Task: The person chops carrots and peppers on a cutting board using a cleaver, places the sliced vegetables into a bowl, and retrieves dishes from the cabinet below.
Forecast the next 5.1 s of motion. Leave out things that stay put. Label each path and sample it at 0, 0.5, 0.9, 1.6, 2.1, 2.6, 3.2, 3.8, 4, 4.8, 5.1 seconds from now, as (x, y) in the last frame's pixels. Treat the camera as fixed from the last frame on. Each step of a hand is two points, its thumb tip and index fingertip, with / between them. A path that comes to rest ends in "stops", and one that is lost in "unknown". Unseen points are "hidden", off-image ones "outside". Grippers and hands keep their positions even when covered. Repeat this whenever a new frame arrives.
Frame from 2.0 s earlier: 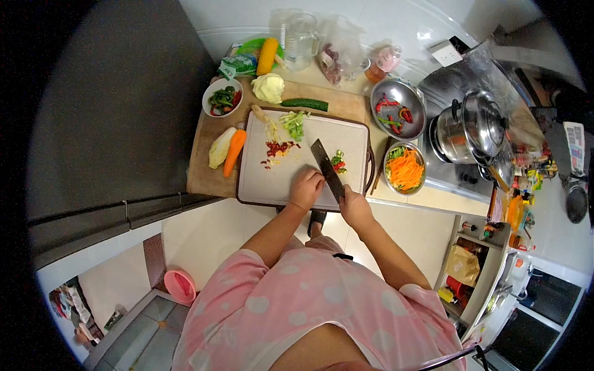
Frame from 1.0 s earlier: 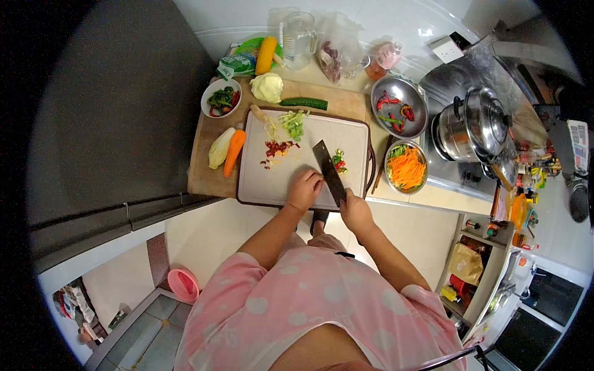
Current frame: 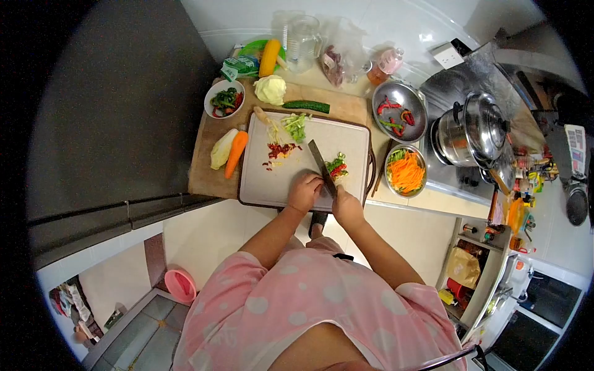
cleaver with wooden handle: (323, 170) (326, 175) (327, 176) (344, 172) (346, 203) (365, 195) (361, 176) (338, 186) (354, 187) (427, 182) (427, 182)
chopped red and green peppers: (337, 167) (337, 167) (337, 167) (337, 167) (337, 167) (337, 167) (341, 167) (331, 163) (351, 162) (430, 173) (430, 174)
left hand: (320, 185)/(321, 181) (319, 186)/(320, 182) (319, 187)/(319, 185) (322, 179)/(322, 176) (339, 192)/(344, 188) (322, 158)/(325, 150) (338, 173)/(327, 153) (335, 166)/(325, 150) (353, 166)/(346, 150) (423, 160)/(426, 158) (415, 167)/(425, 161)
right hand: (335, 197)/(339, 191) (340, 204)/(341, 196) (339, 202)/(343, 195) (353, 198)/(356, 193) (361, 211)/(359, 205) (368, 212)/(368, 211) (367, 188)/(366, 188) (338, 200)/(336, 199) (352, 202)/(351, 203) (427, 193)/(424, 194) (429, 192)/(426, 192)

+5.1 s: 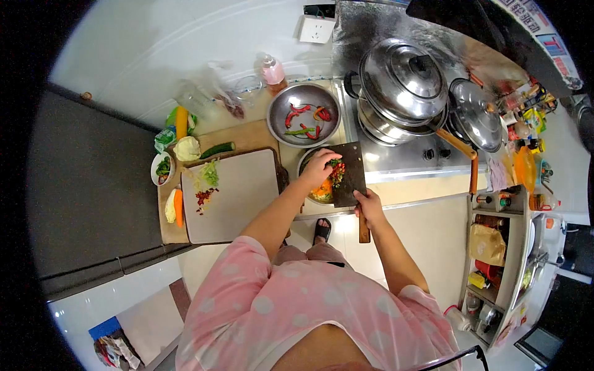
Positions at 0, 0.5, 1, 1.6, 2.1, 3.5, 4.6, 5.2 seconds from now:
cleaver with wooden handle: (350, 180) (358, 186) (371, 190) (372, 193) (364, 187) (359, 180) (340, 175) (249, 200)
chopped red and green peppers: (337, 173) (343, 180) (361, 184) (362, 187) (351, 180) (346, 178) (322, 177) (322, 177)
left hand: (330, 168)/(340, 157) (333, 185)/(341, 172) (322, 174)/(329, 167) (325, 177)/(328, 174) (330, 176)/(337, 168) (350, 185)/(355, 170) (293, 186)/(294, 176) (217, 231)/(209, 222)
right hand: (354, 191)/(353, 191) (363, 197)/(362, 199) (377, 201)/(376, 204) (377, 206)/(377, 207) (369, 199)/(369, 201) (362, 192)/(361, 192) (352, 199)/(355, 193) (265, 222)/(261, 216)

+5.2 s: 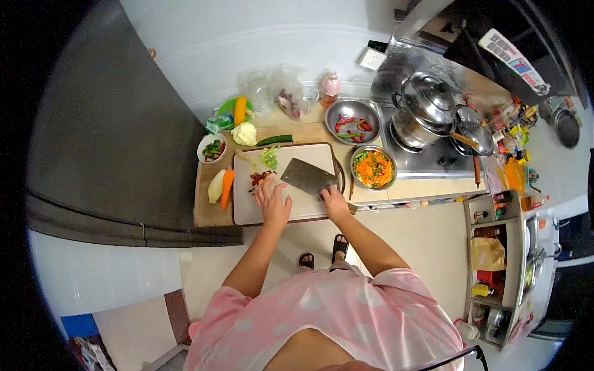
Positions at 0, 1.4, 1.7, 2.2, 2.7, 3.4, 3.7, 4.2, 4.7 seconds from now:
white plate with flower print: hidden hidden hidden hidden hidden (501, 183) (499, 181) (497, 191) (492, 192)
left hand: (287, 198)/(283, 187) (509, 237)/(512, 234) (516, 235)/(519, 233) (513, 223)/(515, 221) (497, 206)/(498, 201) (488, 197)/(489, 192) (490, 195)/(487, 190) (489, 193)/(488, 191) (485, 196)/(483, 191)
right hand: (326, 200)/(323, 194) (512, 245)/(511, 244) (518, 242)/(517, 242) (518, 226)/(517, 224) (500, 205)/(500, 203) (495, 186)/(501, 181) (494, 185)/(496, 183) (490, 200)/(493, 198) (493, 187)/(495, 182)

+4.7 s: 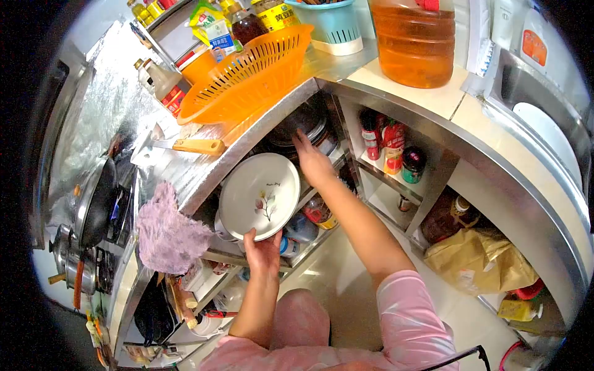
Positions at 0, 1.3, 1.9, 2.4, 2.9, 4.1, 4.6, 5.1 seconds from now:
white plate with flower print: (260, 196) (265, 173) (288, 132) (292, 127) (299, 126) stops
empty stainless steel bowl: (297, 125) (352, 211) (370, 235) (361, 231) (357, 219) (335, 225) (333, 228) (351, 225)
small plate with deer pattern: hidden hidden hidden hidden (236, 178) (248, 165) stops
left hand: (252, 226)/(257, 213) (262, 202)/(267, 197) (285, 147)/(292, 147) (285, 135)/(286, 141) (280, 188)/(273, 177) (241, 165)/(235, 159) (240, 177)/(235, 172) (240, 182)/(237, 174)
right hand: (305, 156)/(297, 139) (374, 259)/(376, 248) (384, 276)/(385, 266) (379, 274)/(379, 264) (376, 261)/(376, 251) (348, 263)/(349, 252) stops

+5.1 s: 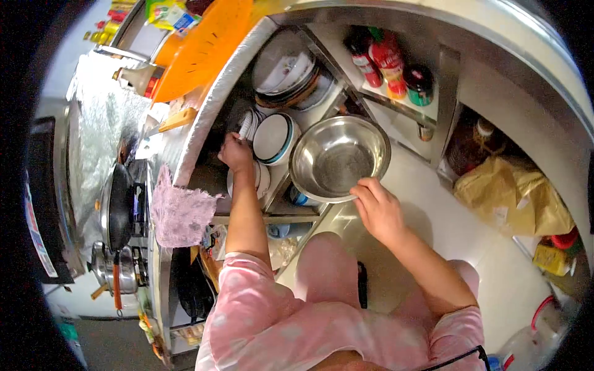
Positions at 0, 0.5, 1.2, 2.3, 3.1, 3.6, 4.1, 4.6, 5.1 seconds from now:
empty stainless steel bowl: (340, 159) (357, 157) (384, 194) hidden hidden hidden outside (140, 327) (146, 314)
small plate with deer pattern: (247, 127) (251, 132) (270, 154) hidden hidden hidden outside outside (144, 348)
left hand: (242, 142)/(237, 134) (259, 157)/(252, 151) (275, 212)/(268, 206) unknown
right hand: (357, 201)/(354, 190) (374, 202)/(374, 192) (385, 256)/(391, 242) unknown

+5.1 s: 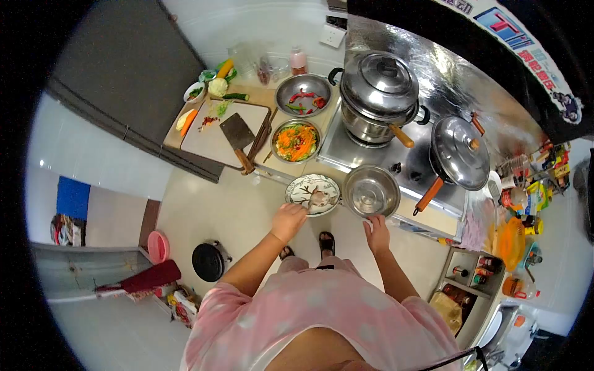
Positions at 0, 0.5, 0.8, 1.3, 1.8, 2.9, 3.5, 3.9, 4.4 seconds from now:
small plate with deer pattern: (312, 195) (323, 177) stops
left hand: (306, 217)/(306, 213) (313, 198)/(316, 195) (307, 199)/(315, 193) (232, 159)/(230, 157) (202, 131)/(202, 129) (195, 102)/(204, 92) (201, 99)/(203, 94) (194, 95)/(199, 86) (195, 102)/(202, 90)
right hand: (366, 223)/(370, 218) (364, 224)/(369, 219) (363, 225)/(369, 217) (283, 168)/(284, 164) (226, 141)/(230, 135) (217, 141)/(222, 131) (212, 140)/(217, 131) stops

